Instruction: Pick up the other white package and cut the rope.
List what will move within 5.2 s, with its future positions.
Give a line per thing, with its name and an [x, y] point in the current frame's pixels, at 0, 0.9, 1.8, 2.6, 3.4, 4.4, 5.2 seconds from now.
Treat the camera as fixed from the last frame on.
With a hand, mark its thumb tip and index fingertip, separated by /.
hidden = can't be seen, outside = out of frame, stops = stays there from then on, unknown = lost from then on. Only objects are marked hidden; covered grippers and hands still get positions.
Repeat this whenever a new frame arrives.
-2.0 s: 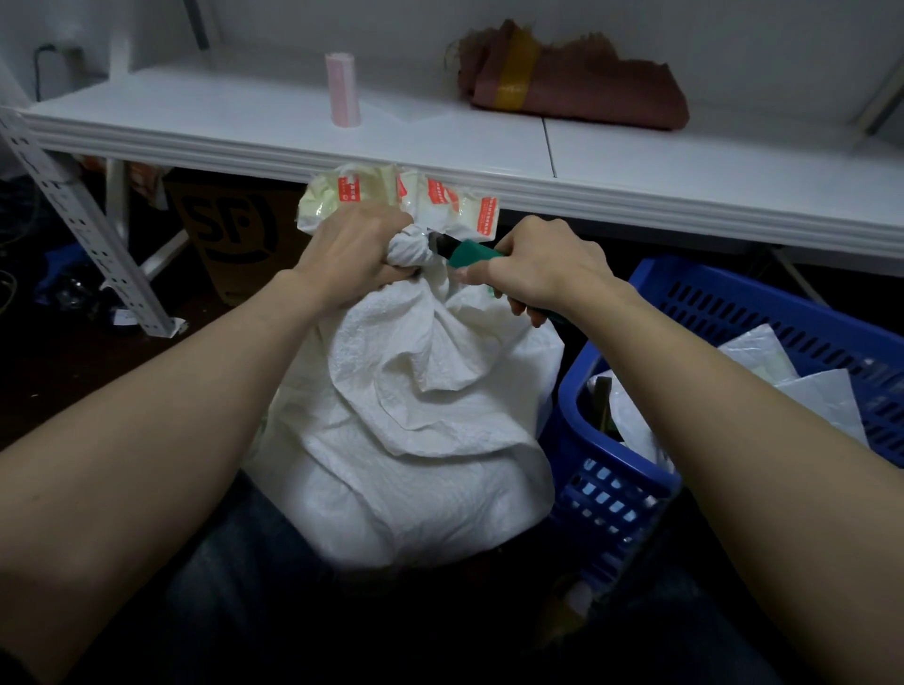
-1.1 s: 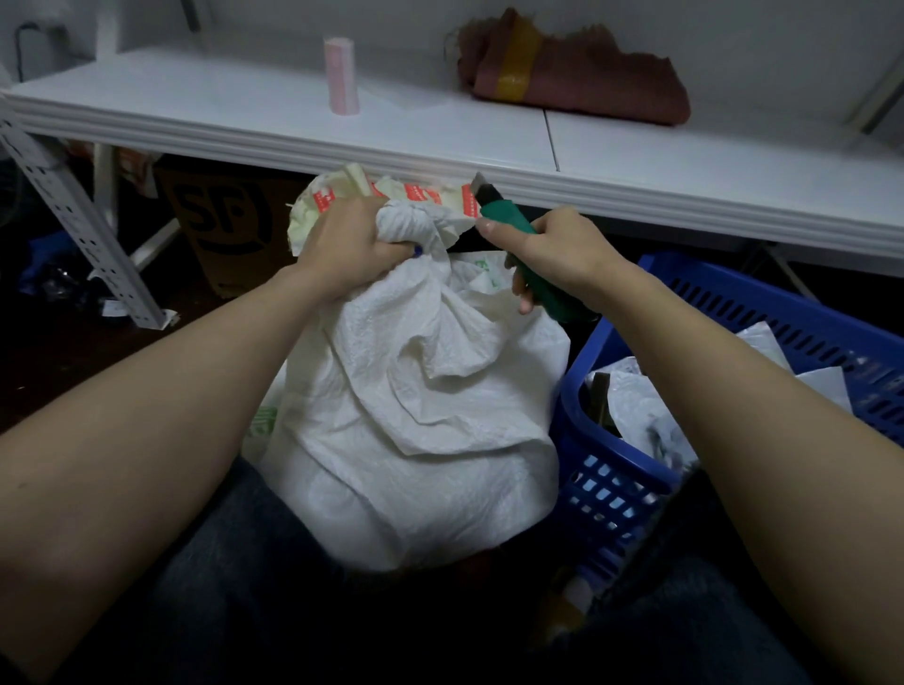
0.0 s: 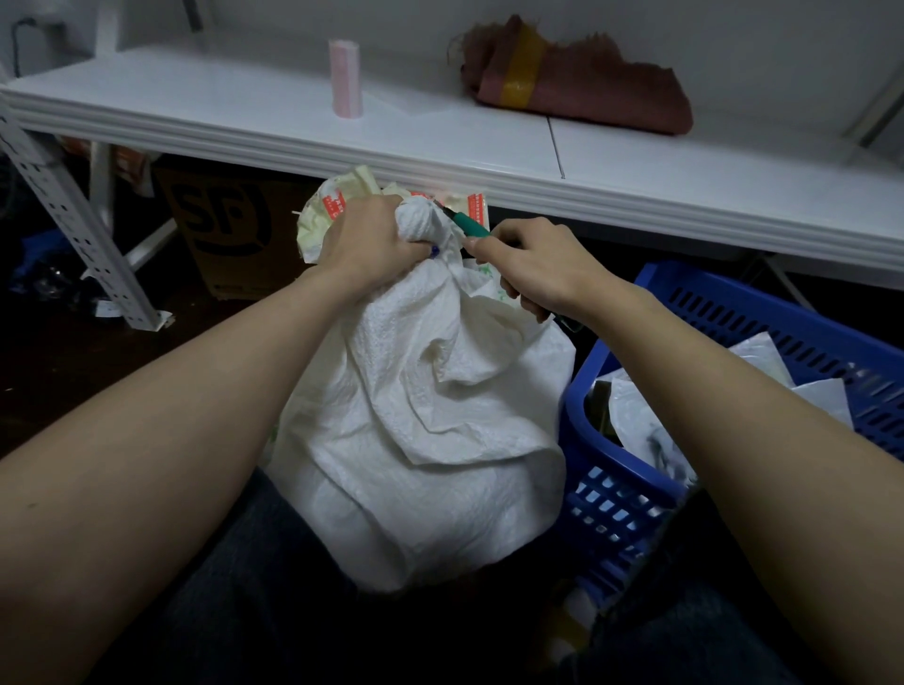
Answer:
green utility knife: [480, 233] [487, 244] [488, 240] [488, 243] [514, 267] [494, 230] [489, 216]
left hand: [433, 245]/[409, 233] [433, 243]/[411, 230] [433, 246]/[411, 229] [441, 247]/[418, 228] [449, 251]/[432, 236] [461, 226]/[442, 224] [470, 220]/[449, 229]
right hand: [469, 236]/[478, 263] [465, 246]/[483, 256] [474, 244]/[493, 251] [471, 247]/[495, 248] [494, 286]/[501, 285] [482, 246]/[485, 240] [478, 227]/[495, 225]

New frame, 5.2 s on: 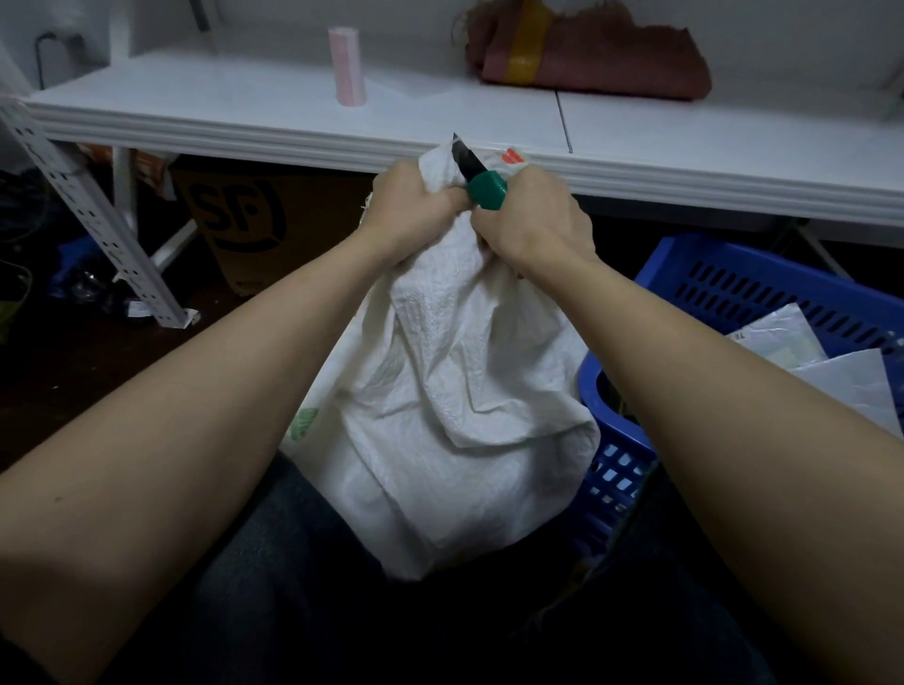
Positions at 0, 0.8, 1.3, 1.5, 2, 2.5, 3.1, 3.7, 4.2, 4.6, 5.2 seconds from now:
white woven sack with red-taped edge: [445, 374] [438, 369] [427, 357] [424, 359] [427, 364] [442, 373] [425, 370] [419, 366] [429, 373] [435, 369] [434, 368]
green utility knife: [492, 195] [494, 185] [523, 248] [543, 260] [551, 254] [513, 210] [499, 204] [509, 259] [628, 256] [580, 253] [565, 143]
left hand: [473, 200]/[451, 210] [467, 199]/[468, 181] [425, 201]/[423, 185] [430, 217]/[434, 194] [443, 217]/[448, 197] [481, 207]/[481, 193] [465, 216]/[473, 192] [417, 216]/[427, 203] [456, 238]/[435, 222] [472, 228]/[443, 211] [447, 186]/[419, 164]
right hand: [481, 207]/[498, 204] [471, 203]/[488, 207] [474, 257]/[493, 242] [486, 272]/[515, 253] [502, 273]/[525, 256] [479, 209]/[496, 218] [462, 220]/[485, 231] [467, 262]/[485, 244] [588, 240]/[614, 235] [530, 244]/[547, 246] [539, 129]/[552, 145]

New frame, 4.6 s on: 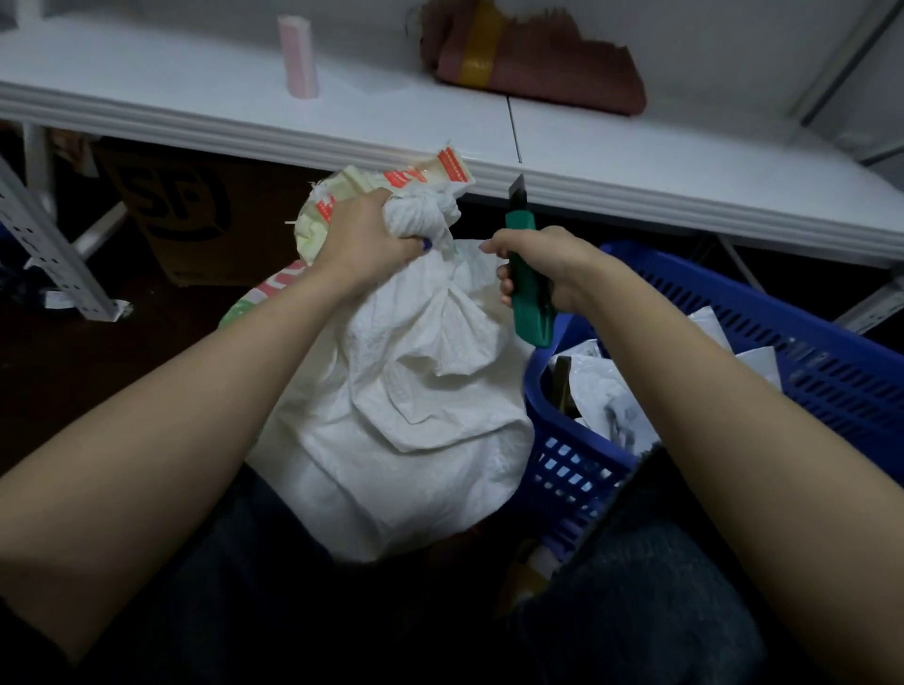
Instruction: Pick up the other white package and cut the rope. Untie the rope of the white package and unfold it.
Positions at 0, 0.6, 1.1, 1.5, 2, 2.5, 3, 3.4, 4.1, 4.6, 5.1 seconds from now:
white woven sack with red-taped edge: [393, 370] [391, 369] [393, 343] [392, 340] [391, 342] [372, 347] [364, 356] [369, 340] [383, 326] [384, 326] [377, 339]
green utility knife: [527, 266] [515, 159] [525, 124] [511, 126] [525, 136] stops
left hand: [428, 236]/[400, 217] [404, 194]/[376, 170] [416, 214]/[392, 198] [412, 215]/[389, 201] [403, 210]/[377, 188] [380, 193]/[340, 138] [389, 206]/[347, 105] [366, 136]/[312, 80] [330, 122]/[346, 137] [316, 153]/[331, 166] [222, 157]/[237, 166]
right hand: [482, 253]/[498, 256] [492, 143]/[503, 157] [520, 146]/[533, 141] [514, 140]/[520, 139] [397, 133]/[403, 149] [344, 137]/[376, 153] [346, 128]/[400, 166] [370, 99]/[410, 135] [392, 90]/[433, 122] [425, 59]/[445, 88] [449, 76]/[467, 110]

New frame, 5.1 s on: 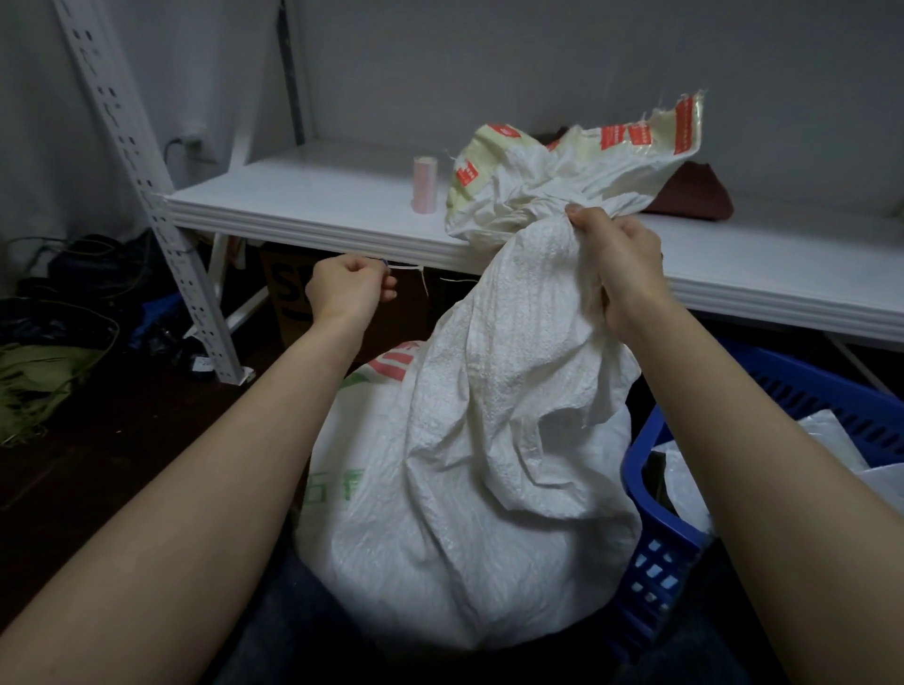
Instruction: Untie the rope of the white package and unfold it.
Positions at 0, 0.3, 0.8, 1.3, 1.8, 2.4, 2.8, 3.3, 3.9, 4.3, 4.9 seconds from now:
white woven sack with red-taped edge: [487, 417] [477, 423] [455, 427] [452, 431] [450, 426] [479, 422] [490, 422] [489, 416] [483, 420] [500, 418] [501, 425]
short piece of white rope: [412, 270] [341, 285] [228, 323] hidden hidden [187, 495] stops
left hand: [375, 262]/[387, 269] [307, 275]/[322, 284] [195, 328]/[205, 336] [150, 352]/[174, 352] [251, 301]/[264, 296] [456, 265]/[452, 282] [497, 272]/[469, 270] [480, 272]/[459, 254] [451, 256]/[451, 262] [483, 235]/[521, 264] [471, 288]/[489, 269]
right hand: [568, 204]/[581, 228] [518, 213]/[553, 243] [448, 233]/[483, 255] [445, 238]/[478, 261] [446, 238]/[481, 259] [477, 264]/[498, 270] [502, 269]/[507, 270] [527, 247]/[532, 252] [559, 237]/[560, 238] [580, 241]/[584, 254] [556, 271]/[562, 273]

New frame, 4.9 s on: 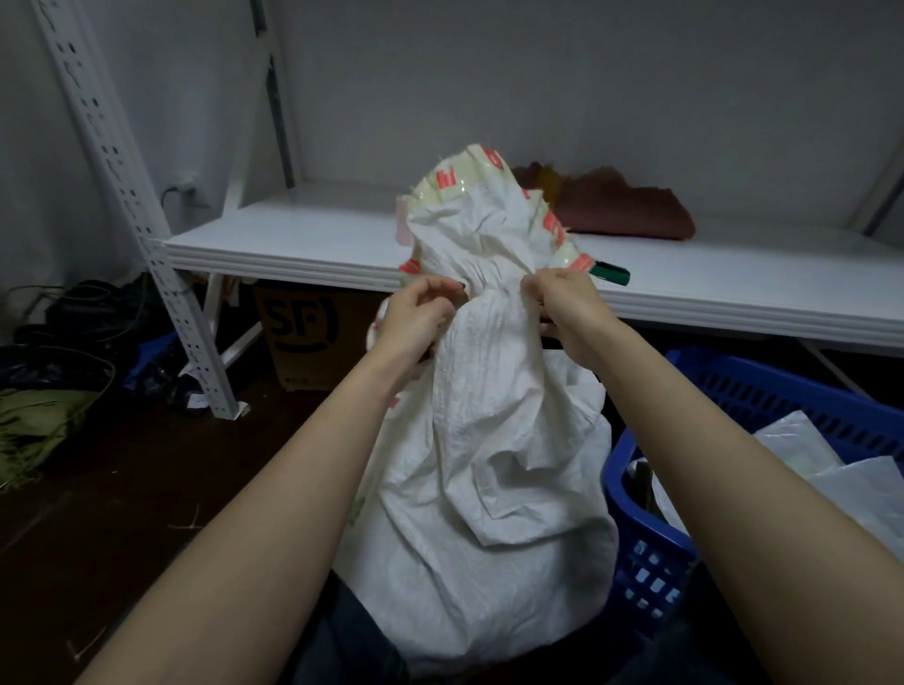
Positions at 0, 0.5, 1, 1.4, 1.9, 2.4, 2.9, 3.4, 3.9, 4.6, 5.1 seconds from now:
white woven sack with red-taped edge: [483, 438] [473, 427] [453, 261] [415, 192] [423, 221] [426, 325] [423, 404] [423, 447] [422, 449] [421, 439] [405, 434]
left hand: [449, 312]/[464, 294] [478, 265]/[480, 278] outside outside outside [281, 90]/[190, 111] [302, 231]/[273, 222] [351, 456]/[304, 462] [368, 354]/[354, 366] [373, 326]/[378, 308] [371, 290]/[351, 280]
right hand: [525, 293]/[529, 294] [522, 239]/[513, 266] outside outside outside [601, 109]/[632, 124] [445, 379]/[473, 359] [410, 416]/[463, 430] [366, 446]/[397, 436] [398, 351]/[435, 322] [377, 369]/[397, 373]

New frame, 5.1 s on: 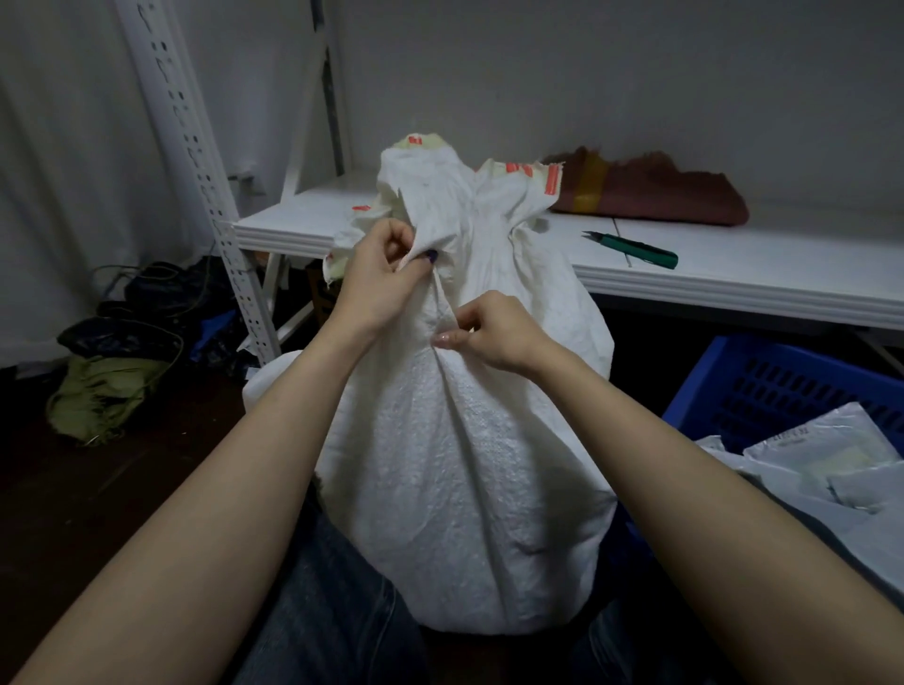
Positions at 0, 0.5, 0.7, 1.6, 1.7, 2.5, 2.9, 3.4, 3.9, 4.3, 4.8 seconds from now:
white woven sack with red-taped edge: [459, 395] [463, 384] [462, 369] [468, 375] [470, 371] [463, 366] [467, 361] [452, 362] [441, 360] [437, 357] [443, 352]
left hand: [433, 262]/[417, 251] [437, 311]/[398, 289] [444, 392]/[406, 379] [452, 355]/[422, 371] [446, 340]/[425, 364] [446, 315]/[454, 321] [434, 363]/[388, 367] [460, 374]/[416, 385] [455, 355]/[421, 358] [449, 345]/[429, 361] [449, 325]/[424, 348]
right hand: [433, 336]/[451, 342] [514, 244]/[536, 256] [524, 220]/[544, 236] [529, 225]/[547, 230] [533, 229]/[542, 232] [468, 333]/[477, 307] [501, 292]/[501, 275] [498, 261]/[493, 227] [484, 249]/[474, 213] [482, 240]/[472, 202] [511, 219]/[502, 197]

